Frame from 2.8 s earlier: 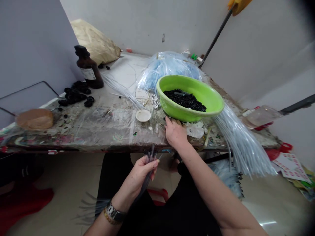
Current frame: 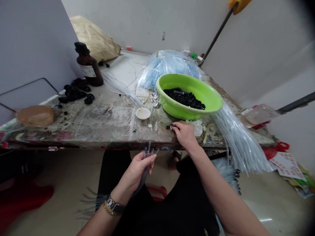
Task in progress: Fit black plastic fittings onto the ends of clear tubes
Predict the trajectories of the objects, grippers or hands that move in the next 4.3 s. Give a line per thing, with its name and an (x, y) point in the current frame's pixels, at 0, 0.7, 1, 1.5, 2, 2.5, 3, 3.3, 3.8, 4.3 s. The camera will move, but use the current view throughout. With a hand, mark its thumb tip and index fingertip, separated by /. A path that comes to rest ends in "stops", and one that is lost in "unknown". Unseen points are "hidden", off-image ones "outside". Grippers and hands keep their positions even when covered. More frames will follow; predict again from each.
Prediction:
bundle of clear tubes with black fittings: (145, 170) (143, 170) (143, 170) (143, 170) (140, 168) (135, 167) (135, 167) (134, 167) (133, 168) (134, 170)
black fitting with white tip: (172, 127) (175, 131) (176, 131) (171, 129) (159, 119) (149, 110) (145, 112) (144, 113) (146, 114) (153, 141)
left hand: (157, 156)/(153, 161) (155, 154)/(151, 158) (155, 155)/(151, 159) (155, 154)/(151, 159) (151, 152)/(147, 157) (145, 149)/(143, 155) (145, 149)/(142, 155) (145, 149)/(141, 156) (143, 150)/(142, 151) (146, 152)/(147, 152)
right hand: (173, 127)/(170, 126) (177, 132)/(174, 133) (178, 133)/(176, 134) (171, 131)/(170, 132) (160, 121)/(158, 121) (150, 112)/(148, 114) (146, 112)/(145, 113) (145, 112)/(144, 114) (148, 114)/(148, 119) (156, 141)/(157, 145)

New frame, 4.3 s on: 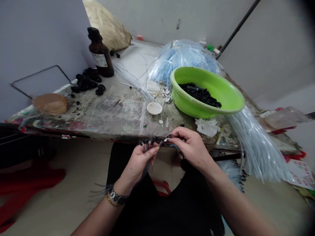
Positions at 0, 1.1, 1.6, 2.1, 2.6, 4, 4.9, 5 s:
black fitting with white tip: (167, 138) (170, 147) (171, 147) (169, 139) (163, 141) (160, 138) (155, 136) (154, 136)
small black fitting: (182, 125) (182, 125) (182, 125) (182, 125) (182, 125) (184, 127) (161, 108) (159, 107)
left hand: (159, 148)/(159, 148) (165, 153)/(162, 155) (166, 151)/(164, 153) (170, 155)/(164, 159) (164, 153)/(162, 152) (162, 147)/(159, 150) (157, 145)/(153, 148) (156, 144)/(153, 148)
right hand: (170, 138)/(171, 142) (174, 148)/(175, 153) (175, 148)/(175, 149) (172, 143)/(169, 142) (172, 145)/(171, 148) (187, 128)/(185, 129) (163, 108)/(161, 111) (161, 107)/(160, 110)

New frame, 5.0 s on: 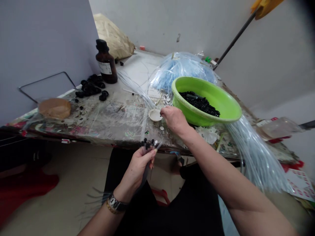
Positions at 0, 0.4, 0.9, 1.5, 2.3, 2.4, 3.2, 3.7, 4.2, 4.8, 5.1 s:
bundle of clear tubes with black fittings: (146, 168) (145, 168) (145, 167) (147, 170) (149, 173) (149, 173) (152, 175) stops
black fitting with white tip: (156, 142) (155, 142) (154, 141) (159, 143) (164, 147) (164, 148) (166, 149) (167, 152) stops
small black fitting: (161, 114) (156, 110) (159, 108) (172, 139) (175, 145) (175, 146) (177, 152) (176, 155) (176, 157) (176, 156) (174, 155)
left hand: (158, 151)/(154, 154) (156, 150)/(153, 154) (156, 150)/(153, 153) (159, 153)/(158, 153) (164, 157)/(163, 156) (165, 157)/(163, 156) (169, 161)/(167, 159) (169, 160)/(166, 162) (170, 162)/(168, 163) (170, 161)/(167, 163) (169, 159)/(167, 161)
right hand: (163, 114)/(161, 117) (159, 113)/(159, 115) (160, 109)/(159, 111) (173, 141)/(171, 143) (176, 147)/(175, 150) (177, 147)/(175, 151) (181, 152)/(179, 157) (180, 155)/(179, 161) (179, 158)/(180, 165) (178, 158)/(177, 161) (177, 159)/(174, 149)

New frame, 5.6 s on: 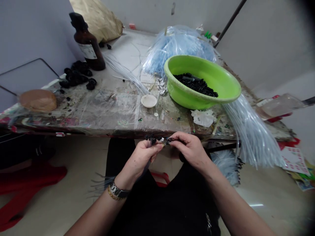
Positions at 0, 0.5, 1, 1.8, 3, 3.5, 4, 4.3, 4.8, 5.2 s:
bundle of clear tubes with black fittings: (146, 162) (148, 164) (145, 166) (156, 158) outside (248, 120) hidden hidden hidden hidden
small black fitting: (169, 140) (169, 145) (166, 139) (182, 104) hidden hidden hidden hidden hidden hidden
left hand: (164, 146)/(159, 152) (165, 150)/(161, 153) (163, 152)/(161, 150) (185, 131)/(182, 119) unknown
right hand: (171, 142)/(170, 143) (170, 147)/(172, 151) (176, 145)/(174, 131) (136, 199)/(134, 166) outside (243, 93)/(245, 95) (232, 112)/(233, 105) (209, 119)/(211, 116) (208, 116)/(206, 114) (208, 117)/(205, 115)

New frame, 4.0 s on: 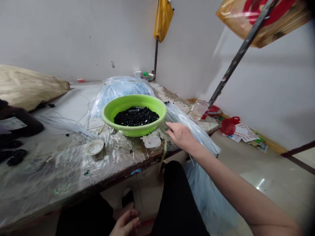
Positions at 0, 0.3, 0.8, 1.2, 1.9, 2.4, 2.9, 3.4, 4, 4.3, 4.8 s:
bundle of bare clear tubes: (66, 125) (66, 125) (66, 125) (66, 125) (66, 125) (66, 125) (63, 130) (68, 130) (53, 118) (35, 107) (69, 128)
left hand: (141, 217)/(139, 215) (140, 220)/(139, 218) (138, 219)/(136, 218) (138, 220)/(136, 218) (138, 225)/(136, 221) (79, 179)/(87, 172) (71, 139)/(78, 131) (76, 133)/(81, 133) (54, 117)/(62, 114) (31, 106)/(40, 101) (69, 127)/(77, 123)
right hand: (167, 131)/(166, 125) (156, 143)/(158, 138) (156, 139)/(155, 137) (157, 140)/(156, 138) (157, 138)/(157, 137) (155, 138)/(161, 142) (156, 137)/(157, 139) (155, 141)/(157, 140) (155, 138)/(156, 136) (157, 138)/(158, 135) (158, 142)/(159, 136)

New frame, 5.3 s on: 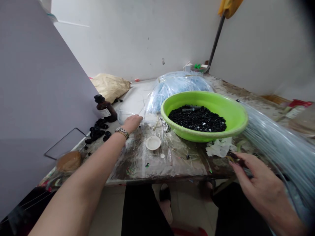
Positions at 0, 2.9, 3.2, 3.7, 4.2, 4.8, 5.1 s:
bundle of bare clear tubes: (137, 120) hidden outside outside outside outside outside
right hand: (233, 163)/(232, 154) outside/(227, 218) outside/(171, 216) (187, 221)/(176, 200) (203, 196)/(193, 176) (213, 187)/(201, 163) (194, 198)/(191, 194)

